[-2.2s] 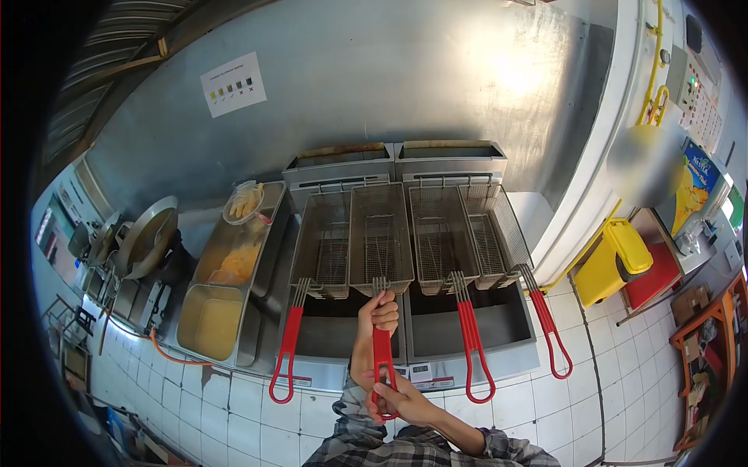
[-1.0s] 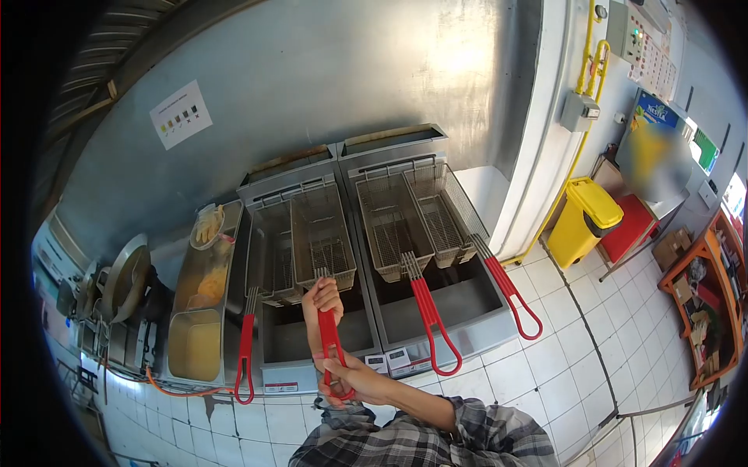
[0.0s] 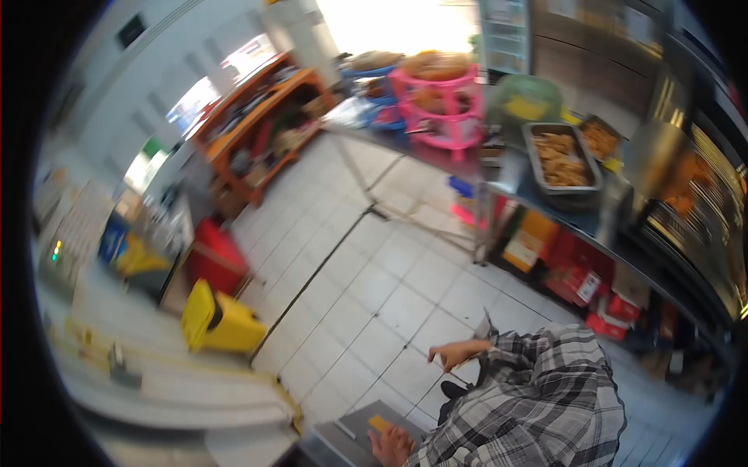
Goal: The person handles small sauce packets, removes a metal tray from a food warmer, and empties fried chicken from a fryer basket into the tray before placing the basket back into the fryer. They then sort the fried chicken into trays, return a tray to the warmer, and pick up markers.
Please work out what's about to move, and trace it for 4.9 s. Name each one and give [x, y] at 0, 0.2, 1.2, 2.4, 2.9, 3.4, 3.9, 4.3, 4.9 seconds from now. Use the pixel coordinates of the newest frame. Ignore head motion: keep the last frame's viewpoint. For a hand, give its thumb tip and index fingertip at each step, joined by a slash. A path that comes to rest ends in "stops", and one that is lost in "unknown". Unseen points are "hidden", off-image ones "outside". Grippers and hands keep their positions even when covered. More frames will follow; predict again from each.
metal tray of golden fried chicken: [561, 159] [561, 159] [559, 156] [558, 156] [558, 157] [558, 157] [542, 136] [536, 148] [532, 161]
left hand: [371, 418]/[391, 416] [422, 301]/[433, 310] [521, 137]/[523, 147] [519, 137]/[520, 145] [517, 138]/[519, 145] [522, 141]/[523, 147] [501, 137]/[499, 141] [498, 146]/[496, 151] [501, 152]/[498, 156]
right hand: [445, 374]/[429, 361] [524, 299]/[523, 289] [583, 134]/[584, 124] [586, 141]/[585, 131] [590, 120]/[587, 111] [590, 122]/[590, 124] [565, 135]/[565, 133] [559, 143]/[558, 142] [562, 137]/[554, 133]

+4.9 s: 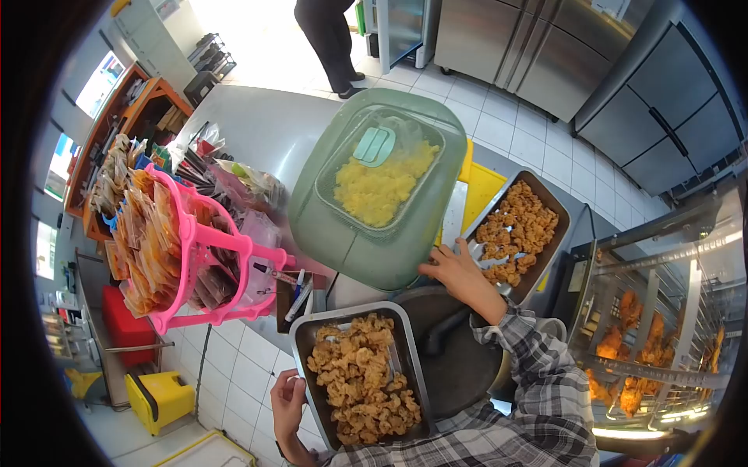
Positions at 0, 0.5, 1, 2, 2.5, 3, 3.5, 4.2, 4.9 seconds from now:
metal tray of golden fried chicken: [361, 377] [363, 380] [380, 373] [383, 372] [385, 367] [383, 371] [383, 362] [380, 361] [381, 376]
left hand: [301, 379]/[302, 374] [303, 381]/[303, 378] [317, 375]/[318, 367] [320, 387]/[323, 368] [312, 378]/[324, 362] [308, 372]/[321, 354] [312, 376]/[320, 357] [313, 371]/[317, 352] [318, 376]/[317, 352]
right hand: [443, 274]/[426, 269] [438, 269]/[423, 268] [403, 342]/[393, 331] [435, 426]/[452, 412] [453, 445]/[456, 439] [439, 441]/[443, 433] [434, 447]/[445, 439] [457, 447]/[461, 441] [435, 441]/[447, 434]

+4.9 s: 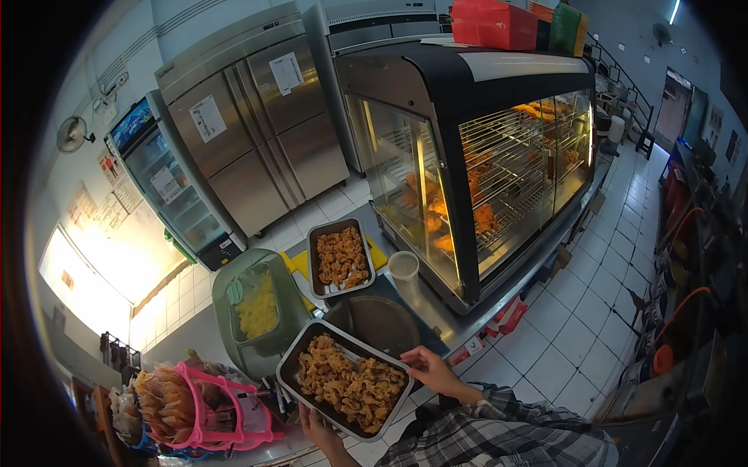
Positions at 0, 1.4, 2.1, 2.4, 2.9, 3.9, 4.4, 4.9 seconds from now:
metal tray of golden fried chicken: [346, 381] [522, 281] [344, 387] [339, 382] stops
metal tray of darker fried chicken bites: [340, 258] [340, 258] [340, 258] [340, 258] [338, 258] [334, 258] [365, 298] [544, 306]
left hand: [312, 410]/[300, 401] [476, 305]/[448, 283] [309, 422]/[296, 411] [309, 414]/[299, 405] [308, 411]/[297, 402] [314, 452]/[311, 445] [300, 386]/[292, 359] [505, 346]/[483, 293]
right hand: [407, 370]/[404, 357] [617, 300]/[627, 282] [412, 376]/[408, 364] [401, 377]/[396, 365] [360, 275]/[360, 254] [362, 268]/[368, 257] [430, 300]/[422, 283] [620, 323]/[616, 298]

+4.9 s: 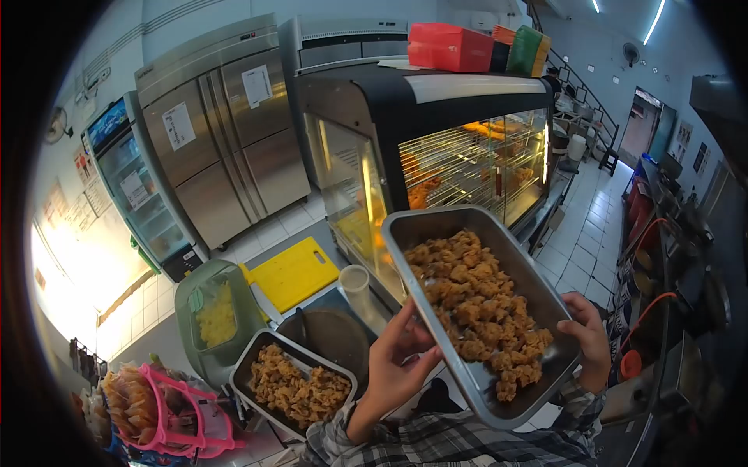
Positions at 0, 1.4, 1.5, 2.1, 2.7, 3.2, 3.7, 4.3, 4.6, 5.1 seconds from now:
metal tray of darker fried chicken bites: [482, 312] [442, 146] [445, 144] [465, 136] stops
left hand: [436, 347]/[412, 296] [419, 145]/[408, 144] [425, 142]/[412, 139] [474, 176]/[452, 162] [263, 428]/[269, 413] [246, 447]/[252, 437] outside/[258, 459] outside/[264, 464] [253, 461]/[252, 452] [241, 394]/[222, 390]
right hand: [561, 326]/[556, 303] [529, 202]/[522, 198] [531, 210]/[524, 207] [502, 240]/[496, 233] [369, 350]/[358, 357] [241, 365]/[228, 360] [244, 382]/[221, 385] [236, 377]/[220, 379] [223, 365]/[208, 348] [228, 367]/[214, 341]

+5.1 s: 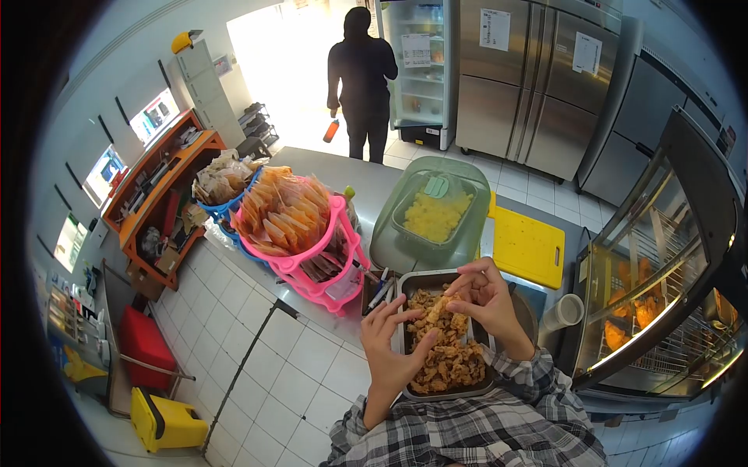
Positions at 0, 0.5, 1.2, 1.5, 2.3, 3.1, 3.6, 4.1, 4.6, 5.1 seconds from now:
metal tray of golden fried chicken: [444, 339] [444, 339] [447, 335] [454, 350] outside [708, 352] [695, 300] [705, 302] [704, 296] [704, 296]
long fried chicken strip: [438, 309] [438, 328] [407, 310] [411, 327] hidden hidden [701, 373] hidden hidden hidden
left hand: [431, 332]/[418, 314] [429, 339]/[422, 329] [395, 320]/[401, 320] [402, 340]/[404, 339] unknown
right hand: [450, 305]/[461, 272] [452, 324]/[470, 291] [488, 379]/[506, 354] [502, 390]/[517, 367] unknown

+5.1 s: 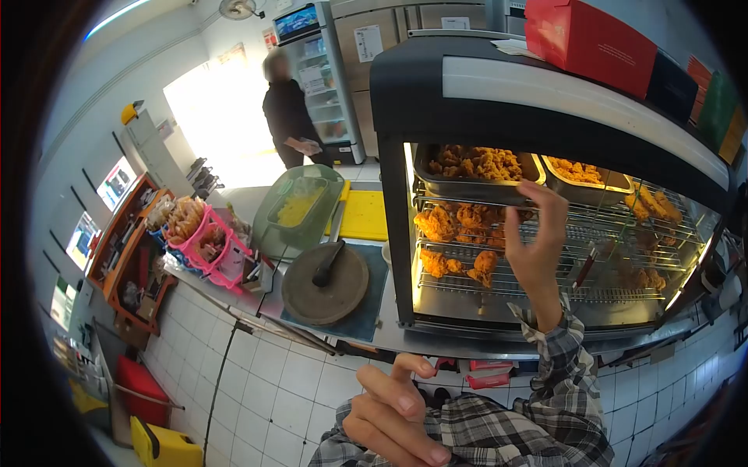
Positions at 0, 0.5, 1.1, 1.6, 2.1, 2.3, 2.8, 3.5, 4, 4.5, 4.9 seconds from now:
long fried chicken strip: hidden hidden hidden hidden hidden hidden hidden [99, 289] [135, 278] [152, 291] [150, 300]
sliding glass door of food warmer: [637, 259] [630, 251] [586, 232] [527, 219] hidden hidden hidden hidden hidden hidden hidden
left hand: [409, 466]/[414, 463] outside [170, 409]/[209, 417] [117, 378]/[130, 379] [112, 308]/[117, 310] [113, 291]/[117, 294] [101, 279]/[104, 282] [99, 288]/[102, 287] [134, 278]/[138, 277] [153, 293]/[156, 292] [151, 301]/[153, 299]
right hand: [514, 211]/[526, 189] [567, 267]/[597, 256] [498, 258]/[534, 254] [430, 241]/[461, 244] [263, 215]/[269, 209] [248, 231]/[251, 217] [258, 275]/[256, 260] [257, 266]/[260, 260] [250, 271]/[255, 259] [236, 257]/[239, 250] [240, 256]/[243, 252]

